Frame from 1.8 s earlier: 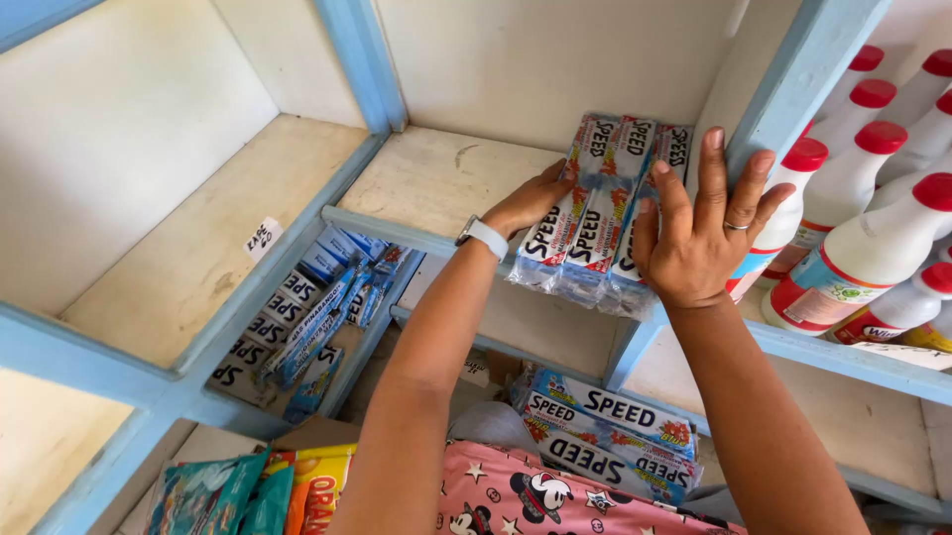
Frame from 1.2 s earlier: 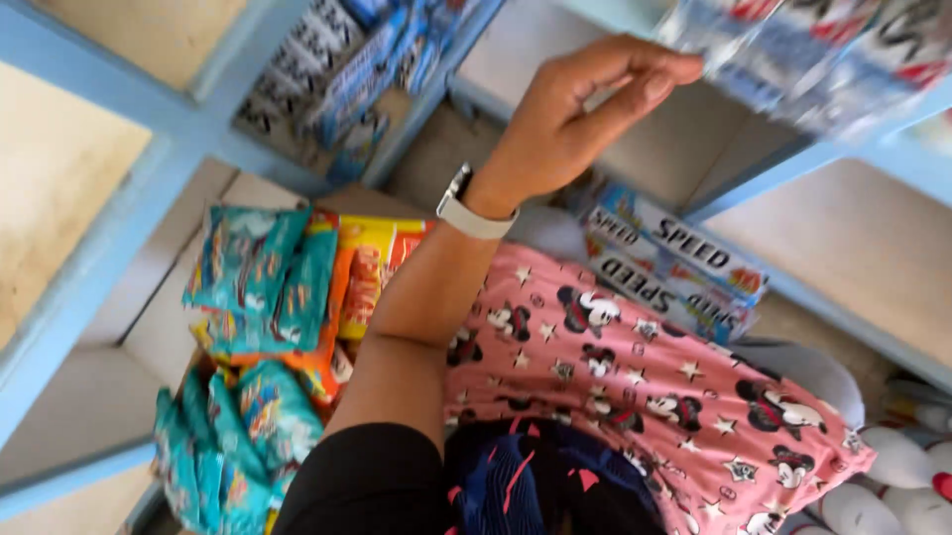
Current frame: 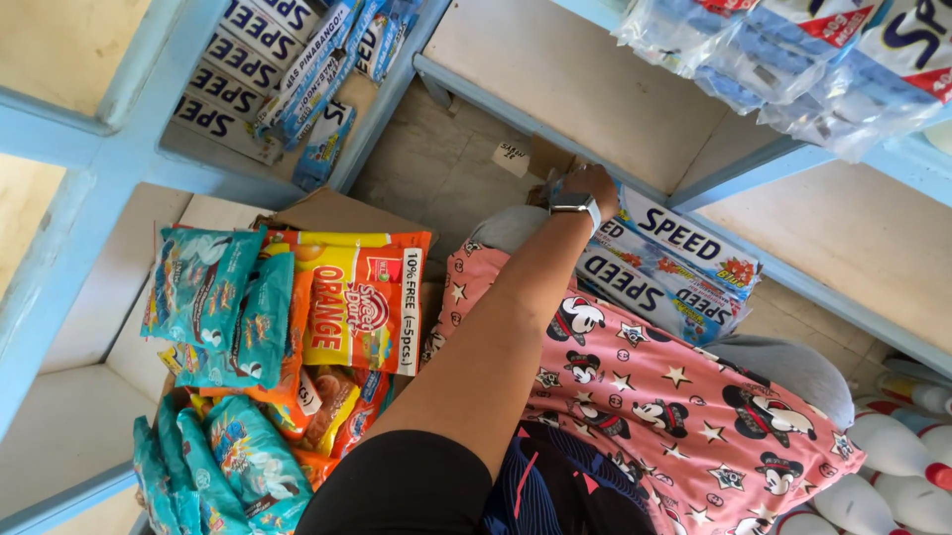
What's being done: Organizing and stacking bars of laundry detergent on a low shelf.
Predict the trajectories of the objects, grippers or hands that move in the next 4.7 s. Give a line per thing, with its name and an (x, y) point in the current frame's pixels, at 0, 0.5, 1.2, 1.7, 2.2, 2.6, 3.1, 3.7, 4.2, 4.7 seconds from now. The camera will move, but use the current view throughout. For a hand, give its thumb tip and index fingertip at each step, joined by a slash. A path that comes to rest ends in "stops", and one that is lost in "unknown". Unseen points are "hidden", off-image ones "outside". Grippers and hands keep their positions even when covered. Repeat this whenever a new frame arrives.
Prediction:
blue and white Speed detergent bar: (675, 235) (675, 235) (664, 237) (647, 239) (647, 235) (652, 298) (679, 341) (658, 316) hidden hidden
left hand: (608, 193)/(597, 175) (611, 201)/(592, 178) (606, 238)/(620, 204) (610, 233)/(616, 197) (608, 217)/(620, 205) (577, 281)/(594, 266) (617, 266)/(624, 255) (659, 271)/(585, 164) (690, 358)/(685, 248) (658, 397)/(691, 395)

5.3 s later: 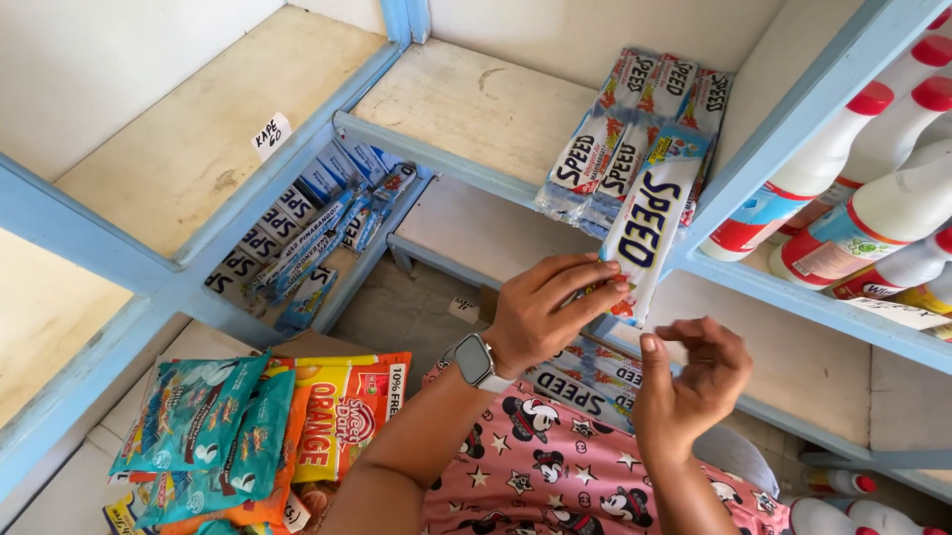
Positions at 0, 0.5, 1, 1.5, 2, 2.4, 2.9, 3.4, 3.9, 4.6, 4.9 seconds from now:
blue and white Speed detergent bar: (653, 220) (670, 190) (672, 157) (681, 145) (690, 149) (692, 148) (691, 142) (702, 144) stops
left hand: (608, 302)/(624, 283) (622, 261)/(647, 248) (628, 216)/(644, 211) (636, 214)/(652, 201) (641, 214)/(661, 213) (643, 211)/(665, 207) (642, 211)/(668, 195) (654, 218)/(677, 204) (654, 237)/(680, 198) (581, 343)/(589, 346) (561, 377)/(564, 371)
right hand: (653, 333)/(689, 311) (658, 281)/(658, 260) (665, 232)/(661, 217) (672, 216)/(671, 204) (691, 217)/(690, 213) (672, 237)/(687, 212) (685, 215)/(691, 205) (686, 232)/(695, 212) (674, 250)/(699, 208) (618, 433)/(621, 412) (611, 429)/(609, 408)

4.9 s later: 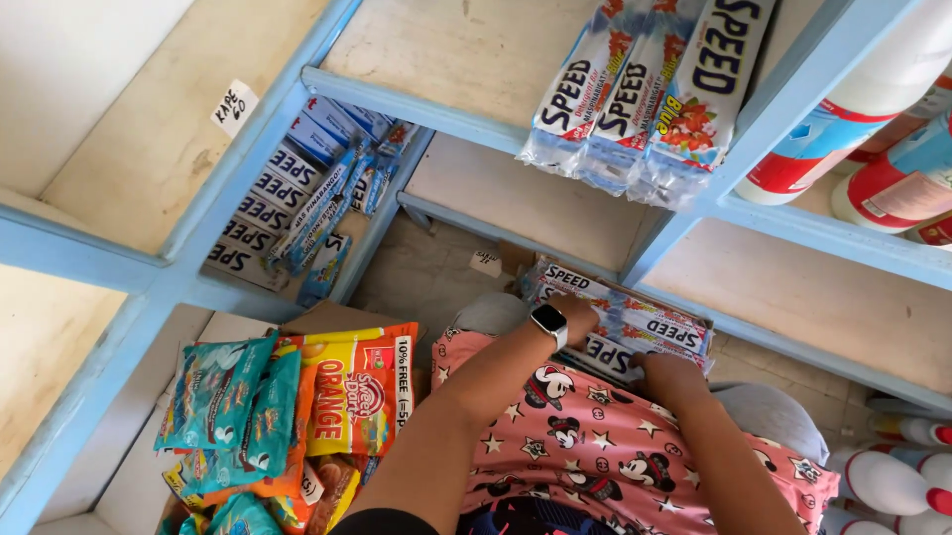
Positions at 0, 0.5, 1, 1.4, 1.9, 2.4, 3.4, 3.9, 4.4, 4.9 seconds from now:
blue and white Speed detergent bar: (607, 355) (614, 358) (617, 349) (643, 323) (721, 329) (691, 308) (570, 292) (544, 267) (586, 157) (602, 148)
left hand: (577, 337)/(582, 328) (586, 353)/(606, 332) (598, 338)/(609, 325) (617, 332)/(621, 314) (633, 363)/(626, 339) (542, 366)/(552, 399) (498, 373)/(507, 382) (511, 412)/(534, 388) (553, 280)/(575, 259) (531, 262)/(544, 241)
right hand: (634, 388)/(632, 365) (639, 385)/(632, 343) (640, 363)/(634, 338) (670, 334)/(667, 315) (664, 353)/(671, 318) (676, 326)/(661, 287) (615, 270)/(562, 235) (611, 224)/(544, 200) (607, 276)/(633, 235) (594, 269)/(583, 246)

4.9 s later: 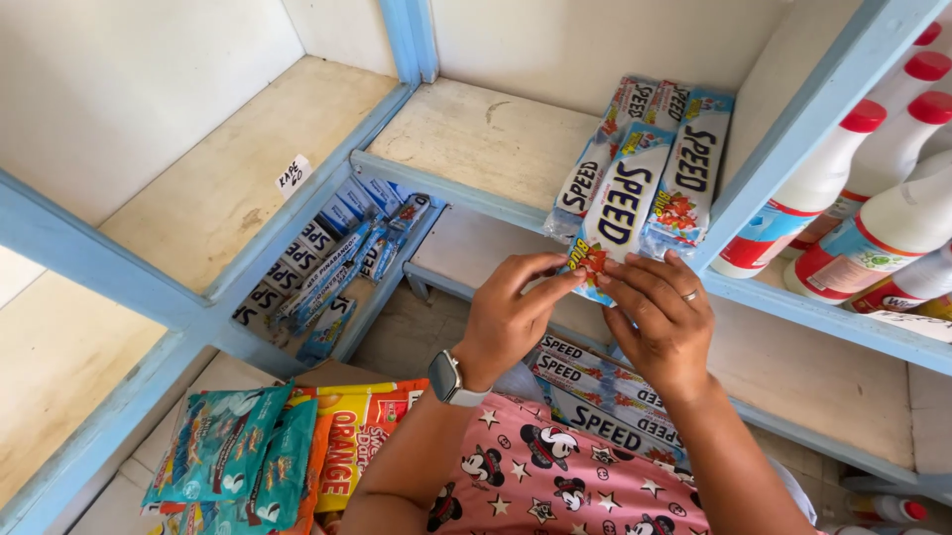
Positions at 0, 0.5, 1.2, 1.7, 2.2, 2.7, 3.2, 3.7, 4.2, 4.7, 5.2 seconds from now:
blue and white Speed detergent bar: (623, 204) (617, 162) (622, 144) (632, 143) (643, 142) (645, 140) (652, 140) (657, 165) stops
left hand: (563, 290)/(578, 269) (571, 227)/(590, 215) (583, 225)/(599, 207) (586, 217)/(606, 206) (595, 210)/(608, 202) (618, 197)/(610, 170) (621, 193)/(620, 165) (625, 213)/(618, 177) (582, 251)/(550, 221) (549, 366)/(543, 355) (556, 380)/(552, 356)
right hand: (608, 301)/(604, 277) (620, 241)/(614, 218) (626, 224)/(628, 213) (626, 224)/(636, 208) (628, 221)/(637, 203) (625, 223)/(635, 202) (629, 227)/(638, 197) (686, 367)/(688, 347) (650, 434)/(651, 412) (644, 435)/(640, 414) (639, 432)/(633, 407)

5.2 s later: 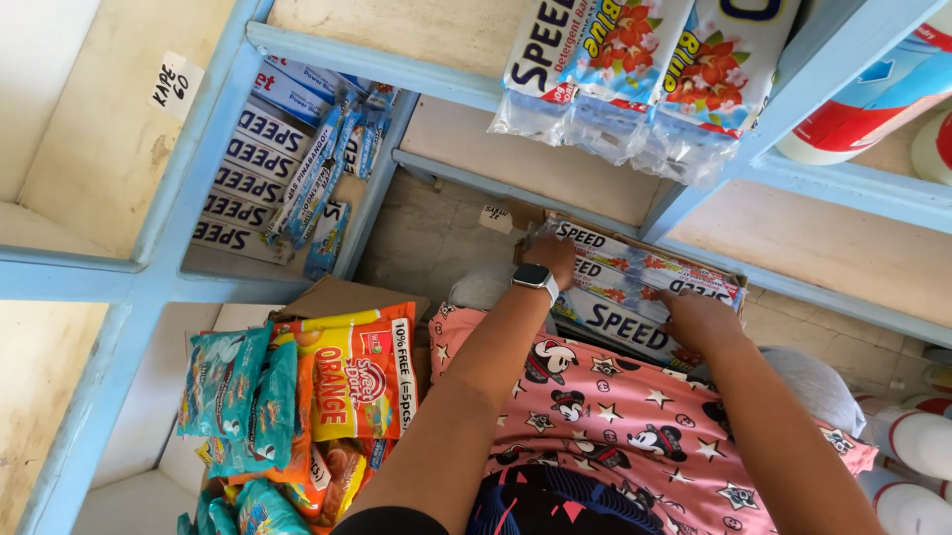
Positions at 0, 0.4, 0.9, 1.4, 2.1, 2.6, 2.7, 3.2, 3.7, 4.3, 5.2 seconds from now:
Speed detergent bar with red trim: (632, 288) (630, 288) (630, 299) (624, 315) (610, 223) (362, 281) (363, 286) (396, 240) (456, 148) (481, 49) (504, 26)
left hand: (569, 274)/(565, 245) (568, 278)/(572, 243) (570, 289)/(570, 260) (602, 333)/(604, 289) (536, 354)/(544, 309) (396, 446)/(360, 405) (412, 454)/(367, 410) (394, 384)/(345, 339) (444, 297)/(396, 207) (494, 185)/(469, 92) (487, 156)/(486, 84)
right hand: (663, 329)/(659, 299) (663, 329)/(656, 299) (659, 329)/(664, 299) (677, 325)/(671, 296) (551, 315)/(572, 251) (444, 211)/(455, 157) (444, 205)/(454, 159) (470, 159)/(441, 142) (524, 99)/(492, 82) (537, 226)/(550, 150) (503, 195)/(522, 85)

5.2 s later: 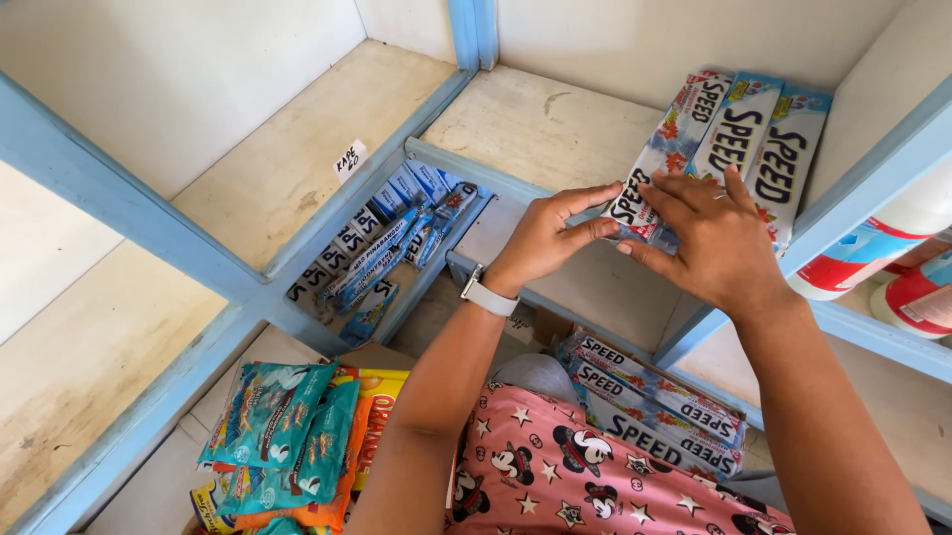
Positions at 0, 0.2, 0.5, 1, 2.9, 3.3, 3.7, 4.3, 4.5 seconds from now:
Speed detergent bar with red trim: (671, 152) (677, 148) (689, 135) (701, 121) (698, 166) stops
blue and white Speed detergent bar: (649, 440) (649, 440) (649, 440) (649, 440) (649, 440) (649, 440) (639, 432) (681, 378) (709, 383)
left hand: (614, 227)/(621, 186) (621, 217)/(629, 179) (633, 199)/(639, 166) (641, 191)/(646, 156) (585, 242)/(566, 214) (621, 354)/(620, 330) (615, 410)/(624, 403) (641, 400)/(647, 359) (651, 394)/(663, 354)
right hand: (623, 251)/(648, 190) (630, 241)/(655, 182) (641, 219)/(664, 170) (649, 206)/(673, 173) unknown

